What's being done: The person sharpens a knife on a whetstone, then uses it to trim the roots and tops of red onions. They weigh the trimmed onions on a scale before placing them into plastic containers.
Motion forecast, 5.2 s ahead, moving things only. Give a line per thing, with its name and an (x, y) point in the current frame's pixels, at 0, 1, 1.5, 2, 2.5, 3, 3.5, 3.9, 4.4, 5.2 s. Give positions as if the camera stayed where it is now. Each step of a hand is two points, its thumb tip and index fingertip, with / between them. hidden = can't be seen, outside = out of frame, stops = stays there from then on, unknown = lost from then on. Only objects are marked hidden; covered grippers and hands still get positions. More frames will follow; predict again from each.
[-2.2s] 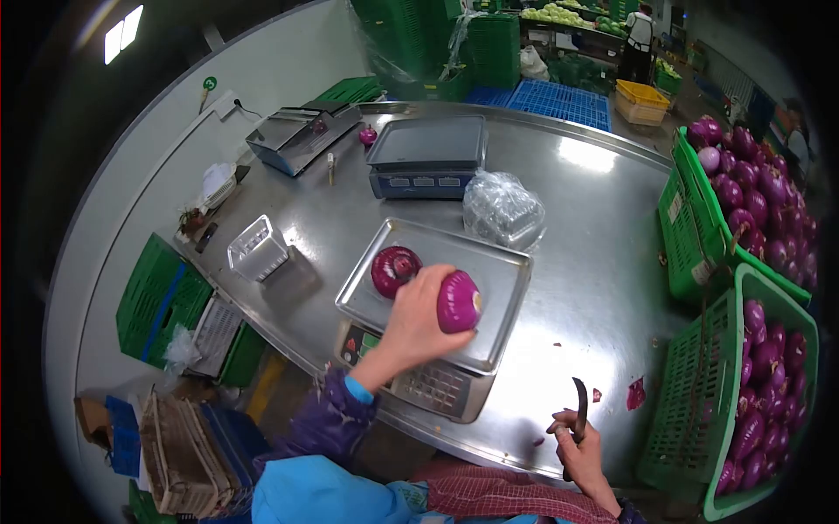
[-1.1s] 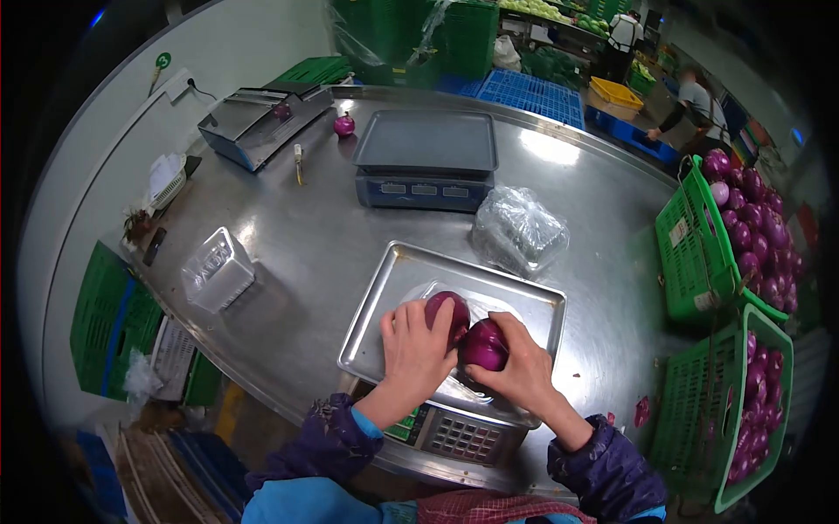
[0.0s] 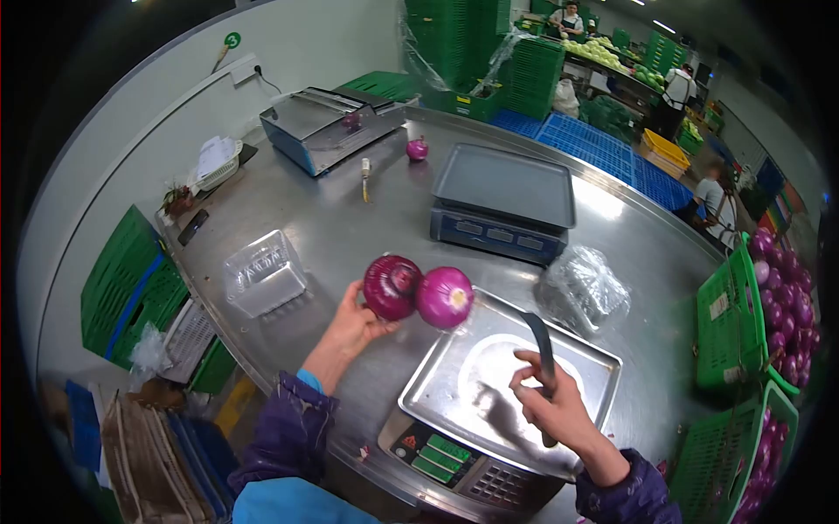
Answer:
curved knife: (547, 373) (606, 432) (601, 469) (605, 504) outside outside outside outside outside outside
dark red onion: (392, 287) (362, 212) stops
purple onion: (444, 297) (391, 223) stops
clear plastic tray: (419, 318) (377, 236) stops
clear plastic tray: hidden (265, 273) (268, 314) (486, 382) (498, 386) (510, 389) (523, 392) stops
left hand: (383, 312)/(369, 280) (262, 287)/(259, 282) (261, 333)/(248, 332) (460, 415)/(481, 396) (743, 493)/(761, 477) unknown
right hand: (520, 393)/(522, 359) (586, 437)/(583, 427) (579, 477)/(578, 463) (591, 520)/(586, 505) outside outside outside outside outside outside/(668, 522)

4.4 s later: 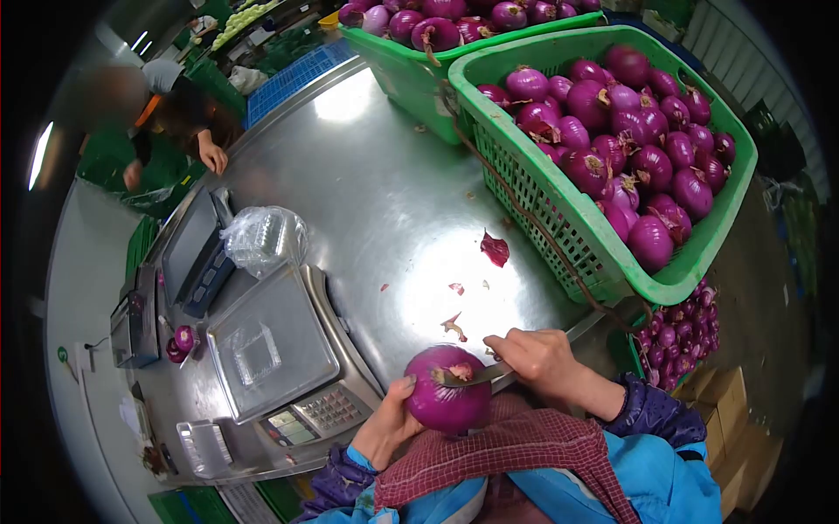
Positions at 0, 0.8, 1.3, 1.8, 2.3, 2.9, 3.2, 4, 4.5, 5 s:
curved knife: (482, 375) (499, 328) (457, 387) (516, 333) (489, 355) (474, 356) (471, 357) (503, 356) (560, 336) (543, 339)
large purple onion: (447, 389) (435, 362) (418, 379) (436, 425) (257, 374) (231, 363) stops
left hand: (412, 377)/(448, 356) (424, 422)/(405, 331) (399, 404)/(402, 340) (424, 446)/(428, 373) (267, 392)/(235, 352) (195, 378)/(181, 362) (177, 375)/(170, 362) (291, 189)/(304, 200) (578, 111)/(591, 74) (604, 114)/(601, 69)
right hand: (499, 360)/(489, 339) (470, 373)/(456, 333) (483, 371)/(478, 360) (517, 338)/(507, 324) (487, 368)/(483, 362) (473, 374)/(466, 369) (471, 377)/(465, 372) (511, 368)/(503, 360) (567, 346)/(558, 337) (605, 341)/(594, 334)

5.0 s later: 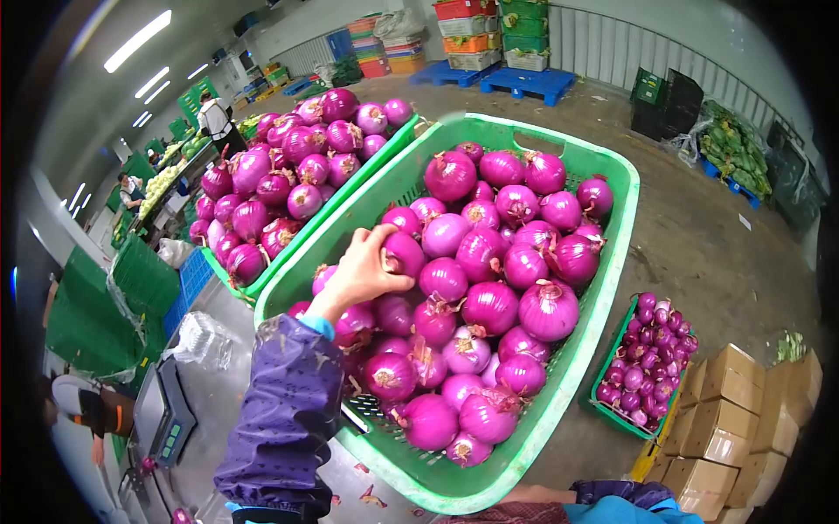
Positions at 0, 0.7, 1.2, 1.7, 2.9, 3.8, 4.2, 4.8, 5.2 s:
curved knife: (416, 513) outside outside outside outside outside outside outside (362, 519)
large purple onion: (400, 255) (311, 523) outside outside outside outside outside outside outside
left hand: (406, 286)/(393, 227) outside/(293, 507) outside outside outside outside outside outside outside
right hand: (486, 495)/(478, 489) outside outside outside outside outside outside outside outside/(365, 521)

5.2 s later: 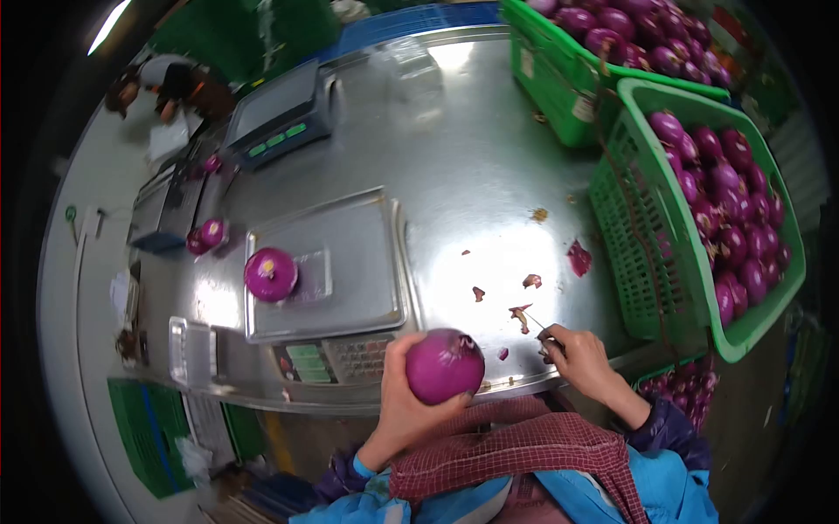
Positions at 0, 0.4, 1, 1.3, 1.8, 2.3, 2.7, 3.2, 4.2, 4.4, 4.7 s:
curved knife: (548, 334) (394, 299) (311, 240) (307, 243) (312, 252) (311, 226) (384, 227) (390, 254) (480, 307) (529, 327) (587, 350)
clear plastic tray: (300, 276) (300, 276) (300, 276) (300, 276) (297, 293) (226, 283) (214, 271) stops
large purple onion: (270, 274) (270, 274) (267, 273) (253, 279) (257, 276) (198, 287) (197, 267) stops
large purple onion: (444, 367) (371, 308) (318, 253) (315, 267) (312, 259) (224, 259) (212, 254) stops
clear plastic tray: hidden hidden hidden hidden hidden hidden hidden (200, 353) (292, 277) hidden hidden
left hand: (465, 395)/(422, 333) (335, 330)/(328, 297) (288, 291)/(250, 259) (276, 297)/(241, 261) (259, 305)/(249, 276) (210, 304)/(200, 296) (208, 289)/(202, 297) (189, 353)/(184, 352) (265, 324)/(259, 313) unknown
right hand: (545, 345)/(545, 339) (371, 335)/(377, 279) (284, 275)/(305, 227) (288, 269)/(314, 239) (286, 259)/(312, 253) (298, 246)/(305, 234) (368, 243)/(376, 233) (371, 272)/(378, 264) (463, 327)/(460, 313) unknown

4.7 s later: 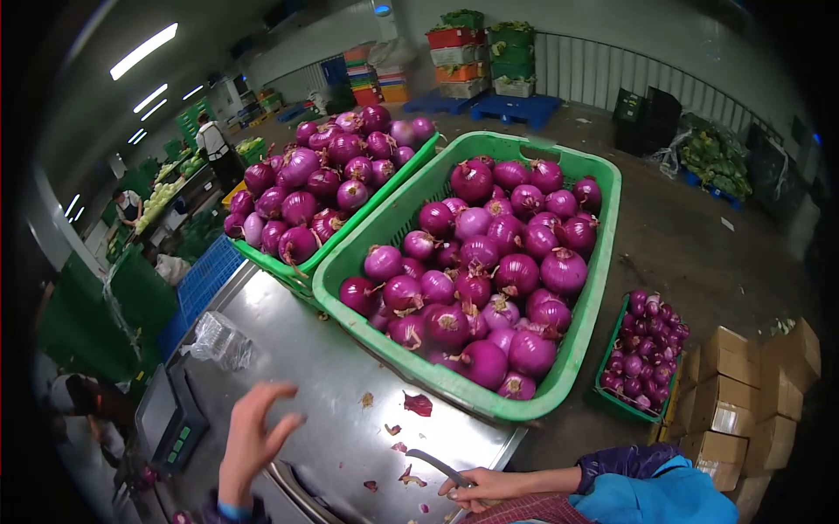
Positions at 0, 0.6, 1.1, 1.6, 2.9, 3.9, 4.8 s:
curved knife: (452, 476) (481, 449) (447, 465) (380, 515) (377, 507) (426, 485) (417, 492)
small light purple onion: (383, 262) (286, 373) (224, 452) outside outside (376, 512) (376, 519)
left hand: (300, 421)/(291, 392) (386, 271)/(398, 249) (220, 468)/(212, 434) outside outside/(313, 505) outside/(358, 489) outside/(353, 494)
right hand: (451, 496)/(440, 495) (488, 470)/(484, 467) (449, 487)/(443, 492) outside (387, 508)/(373, 502) (412, 512)/(397, 495) (418, 500)/(406, 490)

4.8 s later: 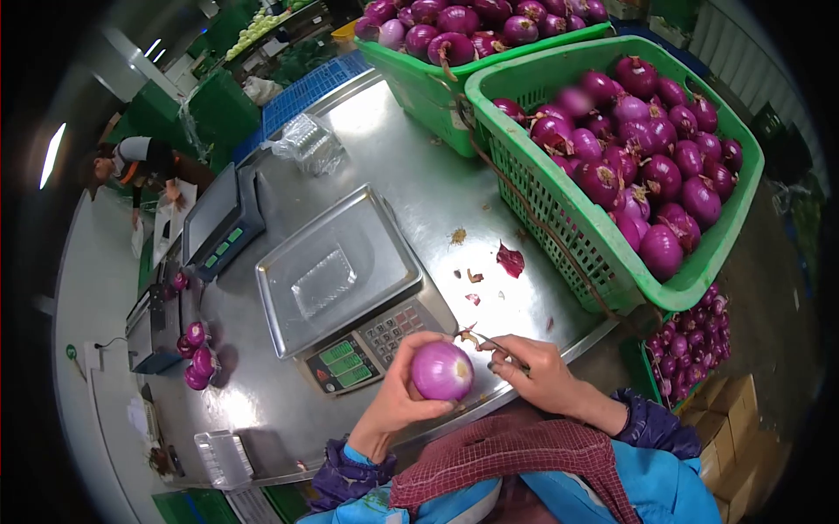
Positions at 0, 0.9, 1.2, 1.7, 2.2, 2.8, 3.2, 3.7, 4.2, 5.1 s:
curved knife: (503, 351) (590, 351) (566, 347) (509, 336) (484, 339) (457, 358) (453, 365) (476, 347) (520, 330) hidden
small light purple onion: (442, 371) hidden hidden (310, 268) stops
small dark red onion: (596, 183) (596, 183) (625, 168) (472, 320) (416, 379) (392, 373) (401, 391) (419, 373) (284, 298) (399, 238)
left hand: (443, 399)/(429, 331) (596, 184)/(617, 145) (613, 199)/(629, 151) (478, 335)/(464, 291) (426, 397)/(429, 343) (404, 385)/(407, 339) (416, 409)/(422, 363) (447, 401)/(443, 349) (298, 300)/(267, 283) (693, 234)/(680, 202)
right hand: (500, 362)/(492, 344) (566, 351)/(557, 338) (583, 358)/(571, 348) (529, 340)/(523, 323) (493, 346)/(484, 329) (455, 377)/(445, 354) (476, 363)/(467, 347) (450, 377)/(453, 358) (523, 353)/(527, 347) (605, 337)/(596, 335)

